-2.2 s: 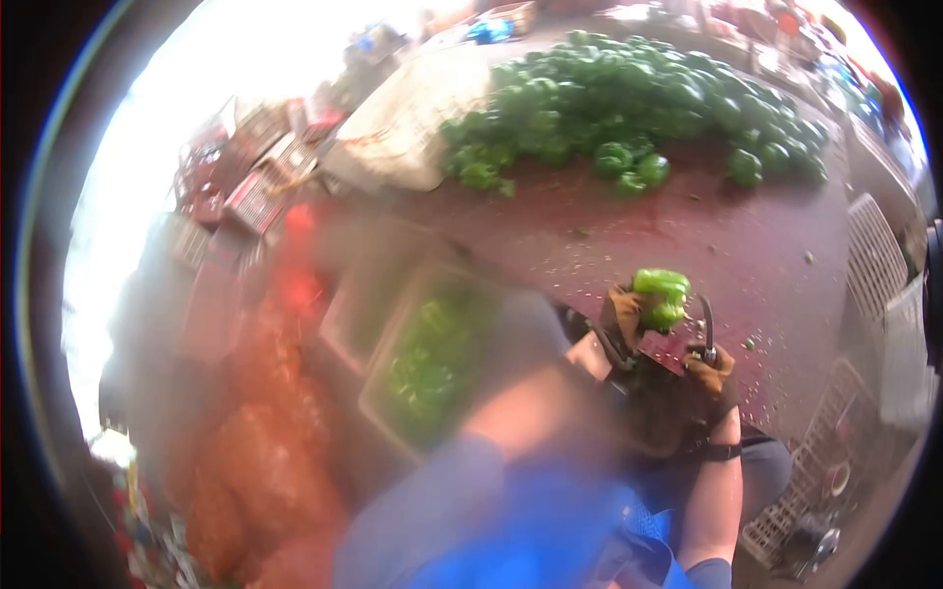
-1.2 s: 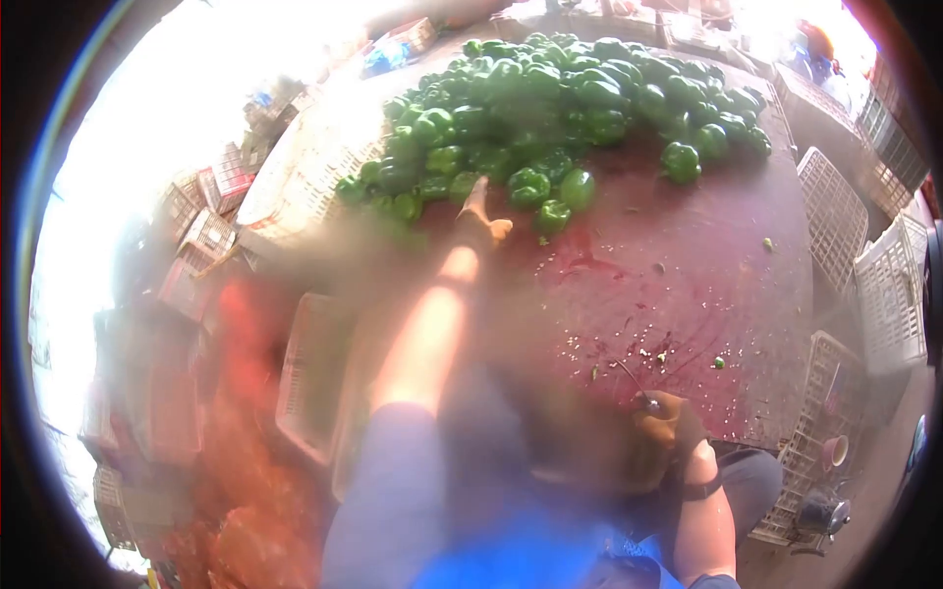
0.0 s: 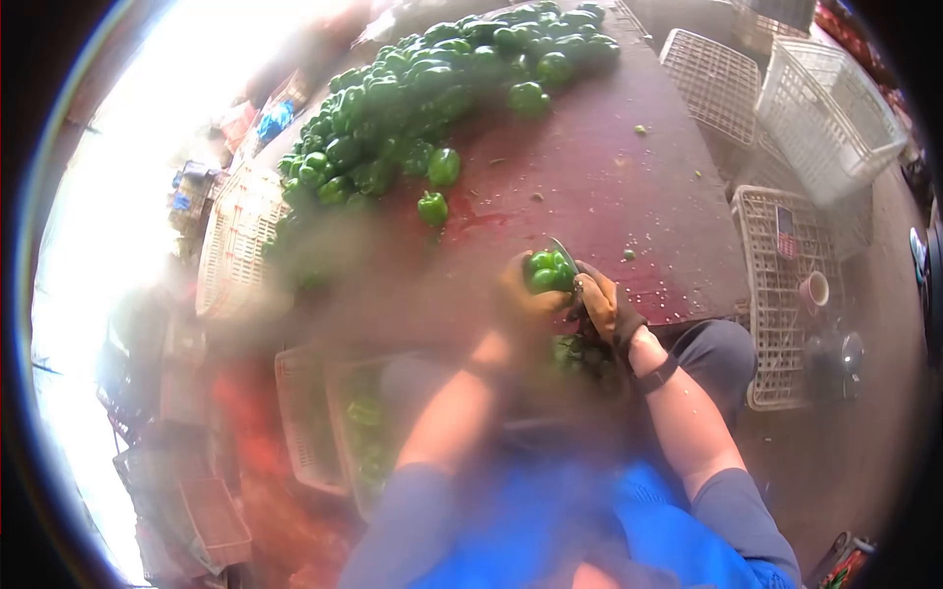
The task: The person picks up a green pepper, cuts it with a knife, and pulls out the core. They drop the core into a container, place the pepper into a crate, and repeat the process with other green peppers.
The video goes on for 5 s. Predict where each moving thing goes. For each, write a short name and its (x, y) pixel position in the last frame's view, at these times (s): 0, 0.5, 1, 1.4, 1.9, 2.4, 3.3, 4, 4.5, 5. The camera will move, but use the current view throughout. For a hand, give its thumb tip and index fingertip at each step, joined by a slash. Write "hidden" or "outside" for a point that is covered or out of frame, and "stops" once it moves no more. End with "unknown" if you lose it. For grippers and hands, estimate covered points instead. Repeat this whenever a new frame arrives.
curved knife: (569, 262) (580, 278) (585, 269) (603, 258) (605, 253) (607, 254) (569, 292) (608, 253) (562, 289) (547, 317)
green bell pepper: (548, 274) (558, 271) (560, 279) (570, 286) (563, 291) (570, 296) (558, 329) (550, 311) (399, 318) hidden
left hand: (574, 293)/(538, 254) (575, 278)/(551, 257) (552, 287)/(550, 274) (567, 293)/(572, 278) (548, 311)/(552, 281) (579, 330)/(554, 277) (554, 328)/(568, 315) (539, 301)/(556, 292) (378, 318)/(393, 301) (294, 379)/(305, 371)
right hand: (580, 280)/(571, 267) (584, 286)/(582, 267) (572, 295)/(579, 279) (580, 294)/(581, 286) (587, 293)/(582, 286) (583, 298)/(586, 267) (568, 334)/(558, 300) (582, 289)/(581, 274) (556, 316)/(558, 315) (551, 342)/(557, 342)

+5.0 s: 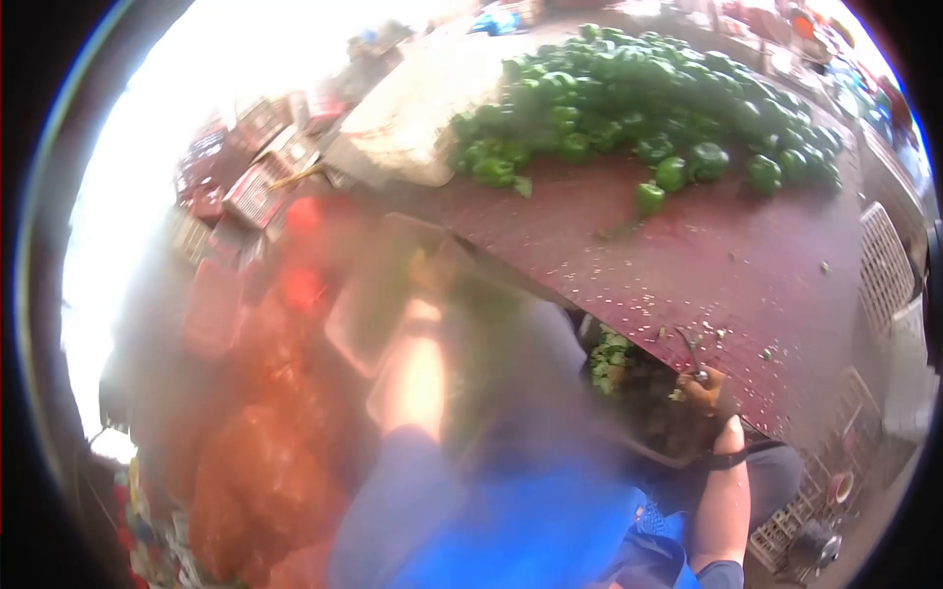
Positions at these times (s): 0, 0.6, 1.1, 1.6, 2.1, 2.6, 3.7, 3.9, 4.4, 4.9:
curved knife: (693, 358) (720, 345) (755, 329) (750, 335) (736, 341) (725, 353) (777, 346) (775, 347) (759, 348) (747, 344)
small green bell pepper: (648, 197) (653, 194) (745, 335) (730, 343) (731, 336) (728, 329) (741, 356) (740, 358) (733, 358) (717, 369)
left hand: (415, 247)/(429, 247) (660, 209)/(643, 181) (747, 308)/(750, 329) (727, 348)/(727, 338) (731, 334)/(727, 339) (730, 317)/(731, 324) (722, 368)/(735, 355) (720, 371)/(736, 355) (715, 370)/(724, 358) (720, 348)/(728, 344)
right hand: (684, 380)/(683, 382) (712, 366)/(714, 358) (748, 348)/(742, 335) (743, 354)/(730, 348) (738, 357)/(736, 340) (723, 372)/(729, 357) (748, 361)/(744, 355) (746, 363)/(743, 356) (734, 368)/(743, 347) (724, 389)/(727, 347)

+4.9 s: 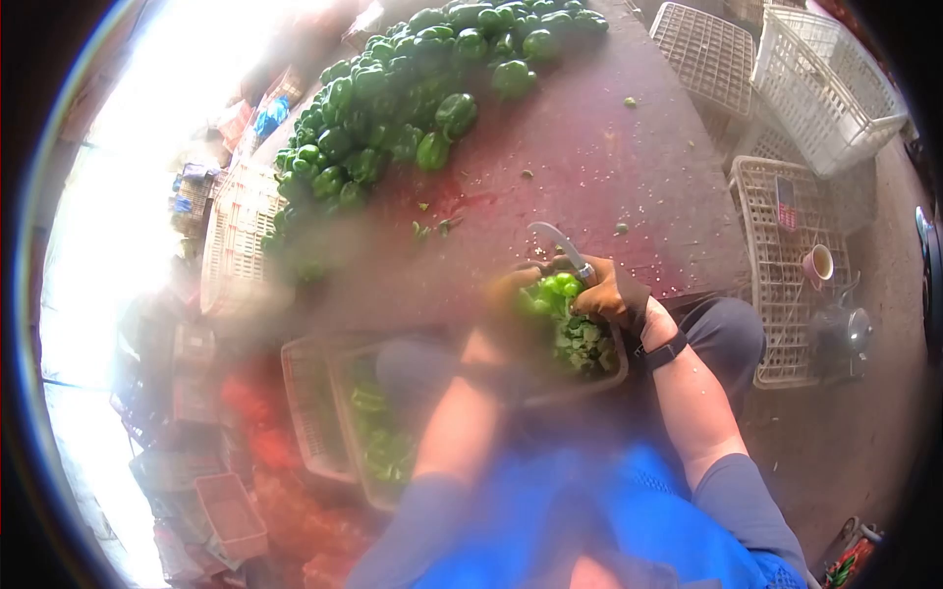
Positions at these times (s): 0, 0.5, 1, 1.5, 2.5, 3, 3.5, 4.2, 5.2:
curved knife: (569, 247) (573, 246) (552, 272) (567, 237) (575, 227) (531, 291) (523, 323) (528, 326) (534, 233)
small green bell pepper: (551, 294) (558, 294) (552, 307) (556, 307) (555, 314) (318, 348) hidden hidden hidden
green bell pepper: (312, 267) (312, 267) (312, 267) (312, 267) (312, 267) (312, 267) (312, 267) (317, 260) (451, 239)
left hand: (537, 276)/(548, 265) (545, 285)/(554, 277) (548, 298)/(566, 287) (546, 296)/(572, 285) (537, 298)/(560, 283) (297, 353)/(305, 339) (305, 383)/(314, 381) (306, 251)/(313, 267) (461, 241)/(448, 214)
right hand: (574, 305)/(553, 265) (573, 290)/(573, 276) (565, 306)/(566, 296) (562, 271)/(565, 267) (564, 260)/(564, 248) (539, 319)/(537, 308) (538, 348)/(534, 338) (534, 343)/(535, 338) (542, 258)/(536, 252)

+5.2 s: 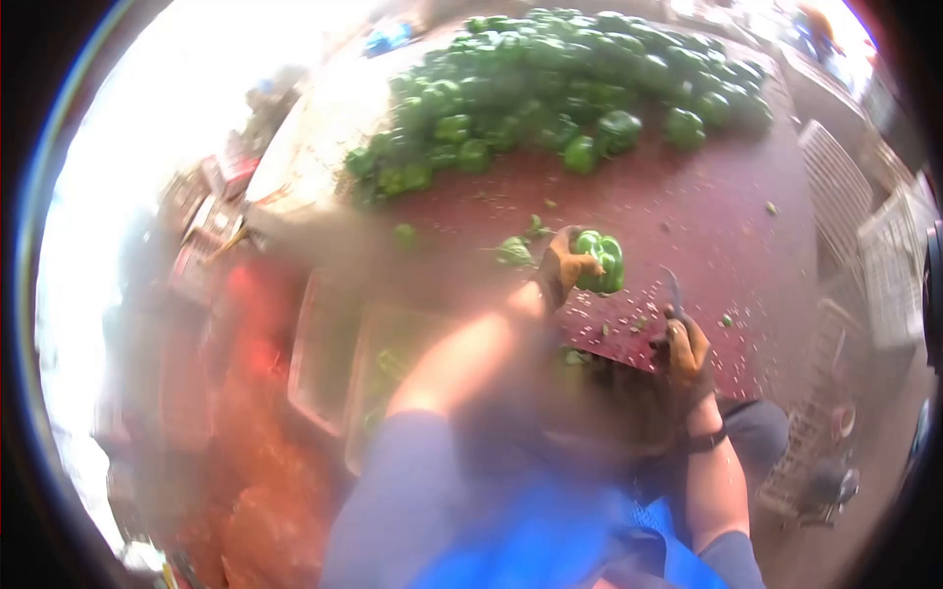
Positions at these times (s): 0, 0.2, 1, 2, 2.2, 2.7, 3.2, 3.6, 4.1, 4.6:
curved knife: (675, 297) (677, 302) (658, 338) (677, 310) (675, 309) (693, 306) (690, 300) (688, 294) stops
green bell pepper: (597, 262) (639, 302) (654, 311) (662, 331) (660, 333) (663, 329) (669, 318) (664, 317) (654, 318) (668, 317)
left hand: (598, 267)/(588, 231) (639, 316)/(624, 268) (642, 318)/(631, 281) (655, 316)/(651, 301) (651, 319)/(652, 306) (649, 311)/(658, 305) (660, 321)/(639, 279) (655, 311)/(648, 288) (644, 310)/(639, 284) (649, 343)/(657, 309)
right hand: (675, 325)/(665, 313) (682, 329)/(675, 313) (657, 351)/(665, 326) (654, 347)/(658, 320) (653, 352)/(658, 324) (665, 340)/(665, 325) (664, 322)/(667, 315) (661, 323)/(663, 315) (661, 327)/(662, 316) (663, 316)/(660, 308)

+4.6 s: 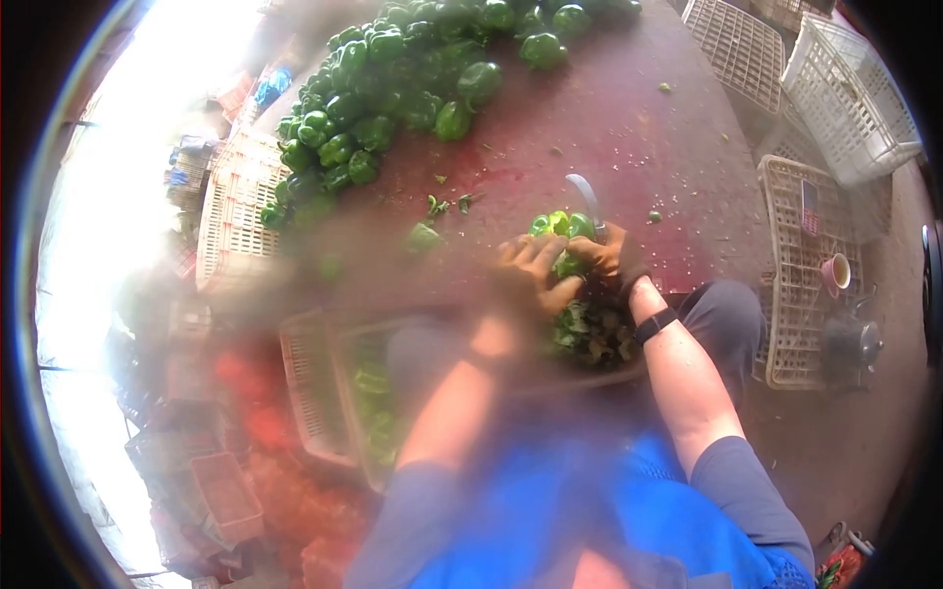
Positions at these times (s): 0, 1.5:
left hand: (565, 272)/(557, 235) (575, 258)/(531, 222)

